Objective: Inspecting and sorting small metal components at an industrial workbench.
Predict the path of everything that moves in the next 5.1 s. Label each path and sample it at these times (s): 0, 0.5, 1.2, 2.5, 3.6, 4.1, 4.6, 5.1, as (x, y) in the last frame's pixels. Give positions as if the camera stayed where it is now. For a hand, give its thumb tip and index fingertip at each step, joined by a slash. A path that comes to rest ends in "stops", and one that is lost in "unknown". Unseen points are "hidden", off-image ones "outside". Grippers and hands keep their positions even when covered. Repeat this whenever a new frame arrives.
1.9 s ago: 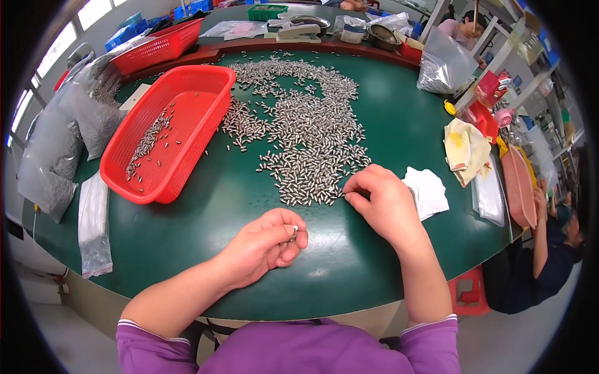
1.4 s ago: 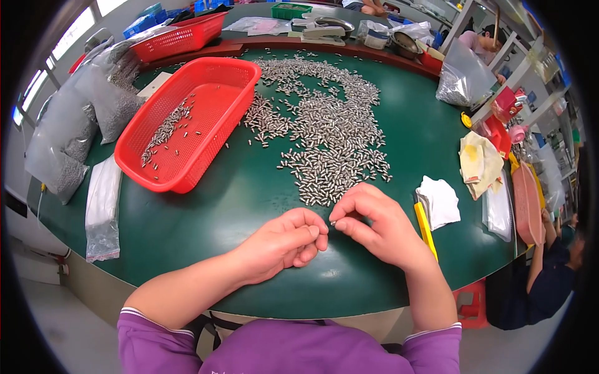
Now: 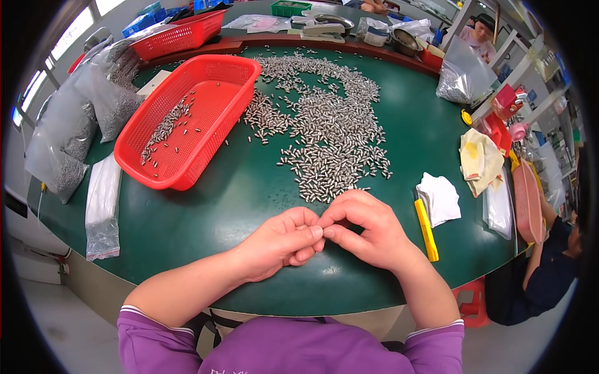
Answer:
yellow utility knife: (426, 228) (426, 228) (426, 228) (360, 306) (355, 302) (359, 299) (421, 217) (419, 215)
small silver metal part: (322, 229) (324, 226) hidden (335, 277) (334, 278) (336, 276) (300, 220) (301, 207)
left hand: (316, 221)/(319, 231) (318, 223)/(320, 224) (312, 219)/(316, 221) (327, 279)/(326, 270) (326, 279)/(324, 276) (328, 276)/(326, 273) (301, 216)/(300, 226) (293, 194)/(298, 212)
right hand: (328, 229)/(326, 223) (329, 228)/(330, 220) (451, 192)/(451, 184) (356, 327)/(368, 299) (350, 331)/(361, 298) (357, 328)/(363, 295) (412, 237)/(418, 211) (308, 212)/(309, 202)

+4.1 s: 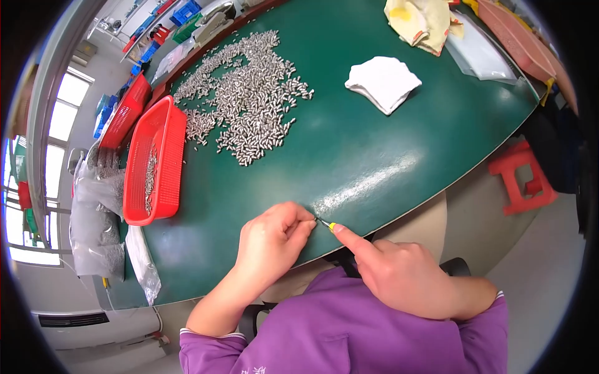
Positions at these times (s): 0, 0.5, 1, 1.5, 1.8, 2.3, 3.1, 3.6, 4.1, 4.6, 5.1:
yellow utility knife: (343, 234) (363, 114) (356, 113) stops
handful of small metal parts: hidden hidden hidden hidden (240, 202) (240, 198) (241, 191) (244, 204) (242, 202) (242, 190) (244, 204)
small silver metal part: (315, 220) (242, 187) (237, 176) (243, 182) (242, 184) hidden hidden hidden hidden hidden hidden
small silver metal part: hidden hidden hidden hidden hidden (303, 126) (250, 184) (245, 186) hidden hidden hidden
small silver metal part: hidden hidden hidden hidden hidden hidden hidden hidden (281, 127) (250, 183) (245, 185)
left hand: (307, 224)/(303, 221) (243, 183)/(244, 192) (225, 171)/(239, 182) (237, 181)/(248, 187) (236, 180)/(246, 187) (233, 187)/(245, 183) (246, 187)/(254, 184) (240, 183)/(253, 188) (233, 182)/(251, 182) (248, 188)/(254, 183) (240, 184)/(250, 190)
right hand: (365, 267)/(343, 228) (374, 140)/(355, 110) (241, 177)/(240, 169) (249, 181)/(243, 177) (281, 110)/(278, 104) (310, 121)/(309, 117) (256, 183)/(242, 176) (291, 115)/(281, 107) (288, 128)/(288, 122) (255, 181)/(238, 170) (259, 144)/(237, 131)

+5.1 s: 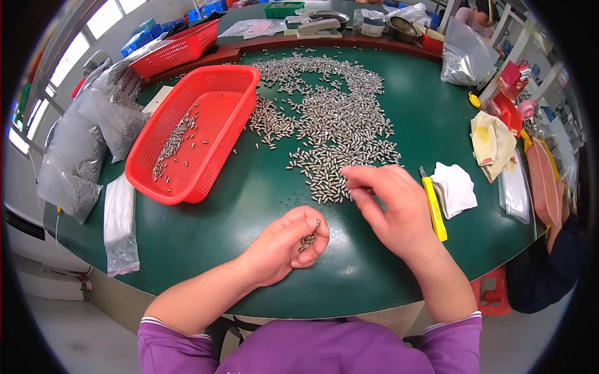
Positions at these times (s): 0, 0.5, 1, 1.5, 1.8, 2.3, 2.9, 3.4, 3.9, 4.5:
handful of small metal parts: (308, 240) (308, 240) (311, 226) (308, 227) (307, 241) (308, 236) (308, 226) (308, 243) stops
small silver metal part: hidden (368, 194) (345, 207) (324, 226) (318, 221) hidden hidden hidden hidden hidden
small silver metal part: hidden hidden hidden hidden hidden (368, 186) (329, 227) (320, 224) hidden hidden
left hand: (313, 218)/(322, 231) (310, 220)/(324, 234) (317, 230)/(325, 225) (320, 227)/(326, 224) (315, 219)/(323, 224) (306, 214)/(326, 225) (321, 227)/(327, 221) (317, 221)/(325, 229) (307, 215)/(327, 226) (313, 220)/(329, 224)
right hand: (356, 193)/(348, 171) (379, 193)/(378, 190) (353, 210)/(352, 201) (329, 226)/(321, 218) (368, 178)/(362, 166) (378, 187)/(378, 181) (337, 226)/(333, 221) (343, 207)/(331, 191) (379, 186)/(379, 181) (358, 210)/(360, 204)

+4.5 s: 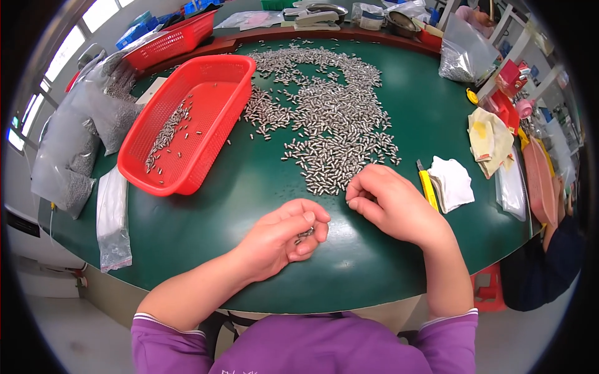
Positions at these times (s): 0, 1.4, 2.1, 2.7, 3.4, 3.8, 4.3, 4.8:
handful of small metal parts: (304, 235) (307, 232) (306, 227) (305, 223) (308, 239) (308, 234) (303, 219) (302, 241)
small silver metal part: hidden hidden (357, 199) (327, 220) (320, 222) hidden hidden hidden
small silver metal part: hidden hidden hidden hidden hidden (355, 196) (325, 221) (320, 220)
left hand: (309, 212)/(325, 217) (307, 216)/(327, 219) (315, 222)/(325, 223) (319, 220)/(324, 224) (315, 218)/(328, 227) stops
right hand: (355, 204)/(357, 197) (371, 188)/(371, 182) (367, 199)/(368, 193) (334, 221)/(334, 213) (368, 178)/(367, 171) (366, 198)/(366, 190) (335, 219)/(332, 210) (335, 213)/(322, 194)

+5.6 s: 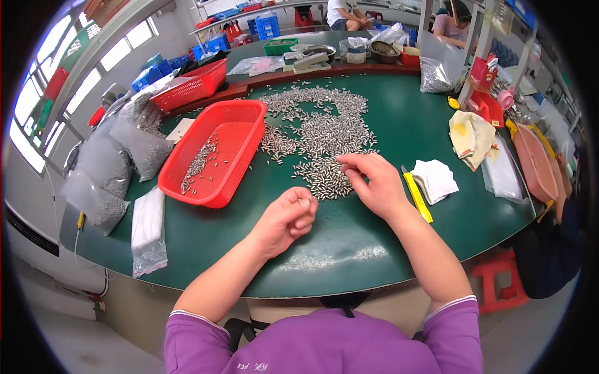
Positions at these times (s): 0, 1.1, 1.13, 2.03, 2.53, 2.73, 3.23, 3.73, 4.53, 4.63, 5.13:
yellow utility knife: (417, 195) (422, 256) (416, 272) (354, 289) (355, 288) (358, 285) (471, 184) (474, 191) stops
white folded cloth: (434, 180) (434, 180) (434, 180) (434, 180) (434, 180) (434, 180) (434, 180) (424, 190) (360, 223) (409, 208) (244, 261)
small silver metal part: hidden (338, 272) (340, 272) (337, 277) (339, 278) (340, 276) (290, 263) (269, 262) (223, 264) (234, 258) (236, 273)
left hand: (306, 199)/(307, 200) (333, 276)/(336, 268) (334, 276)/(337, 269) (327, 278)/(331, 275) (329, 280)/(332, 277) (330, 279)/(334, 277) (285, 264)/(283, 267) (266, 264)/(262, 266) (227, 265)/(221, 265) (234, 262)/(228, 262) (235, 273)/(227, 273)
right hand: (348, 171)/(341, 158) (422, 270)/(412, 253) (414, 281)/(407, 260) (370, 318)/(361, 285) (369, 320)/(362, 284) (372, 316)/(365, 282) (471, 193)/(469, 177) (421, 196)/(422, 182) (363, 243)/(360, 230) (407, 219)/(406, 206) (252, 285)/(248, 277)

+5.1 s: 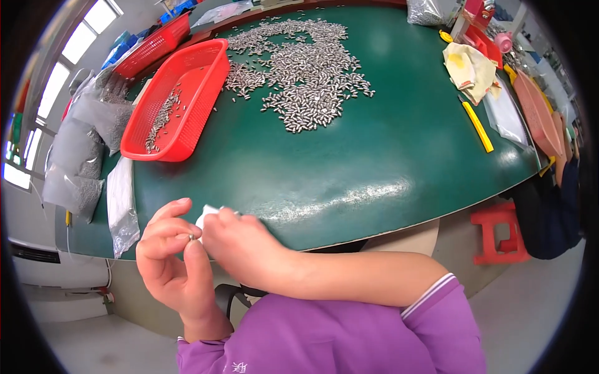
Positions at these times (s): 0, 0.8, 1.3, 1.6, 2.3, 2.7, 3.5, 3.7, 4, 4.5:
white folded cloth: (213, 220) (228, 229) (215, 158) (202, 230) (370, 154) (425, 111) (431, 98) stops
small silver metal part: (192, 237) (142, 208) (118, 255) (133, 249) (265, 173) (277, 161) hidden hidden hidden hidden
left hand: (192, 237)/(181, 239) (149, 212)/(139, 215) (120, 255)/(114, 258) (137, 252)/(124, 255) (259, 182)/(253, 181) (272, 169)/(265, 167) (286, 146)/(277, 143) (271, 152)/(263, 148) (258, 157)/(251, 148) (266, 157)/(265, 149)
right hand: (228, 246)/(223, 237) (242, 252)/(220, 239) (222, 169)/(221, 160) (210, 243)/(201, 232) (374, 167)/(372, 150) (426, 116)/(428, 109) (436, 96)/(434, 81) (363, 80)/(358, 62) (358, 91)/(358, 87) (359, 106)/(362, 103)

